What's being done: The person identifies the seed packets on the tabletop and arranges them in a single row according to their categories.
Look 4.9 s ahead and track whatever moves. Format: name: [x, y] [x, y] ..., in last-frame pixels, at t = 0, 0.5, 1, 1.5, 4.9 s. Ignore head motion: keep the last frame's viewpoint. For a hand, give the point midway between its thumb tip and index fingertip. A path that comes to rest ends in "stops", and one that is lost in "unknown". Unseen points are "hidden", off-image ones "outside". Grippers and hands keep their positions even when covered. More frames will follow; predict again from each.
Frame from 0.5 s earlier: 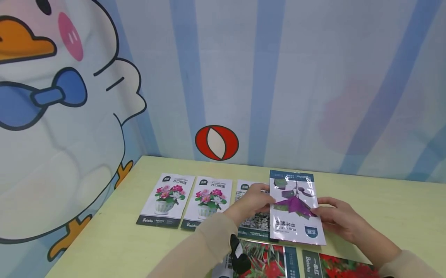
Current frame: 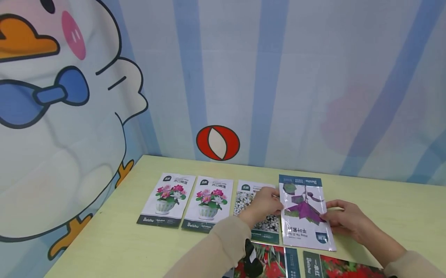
left hand: [279, 198] [276, 195] [276, 196] [271, 196] [246, 224]
right hand: [313, 205] [315, 208] [316, 210] [317, 209] [281, 259]

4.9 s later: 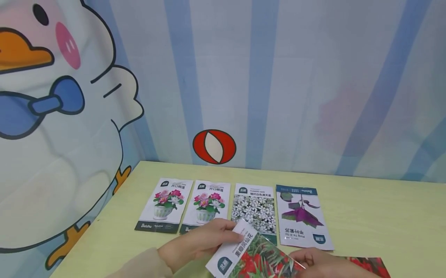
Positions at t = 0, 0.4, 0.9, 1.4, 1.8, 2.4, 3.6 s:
red balsam flower seed packet with green leaves: [258, 261] [260, 260] [274, 251] [294, 227] [308, 216] [333, 213] hidden
left hand: [244, 227] [253, 228] [252, 225] [277, 219] [290, 211] [306, 209] unknown
right hand: [279, 260] [273, 262] [282, 249] [294, 222] [314, 212] [345, 211] unknown

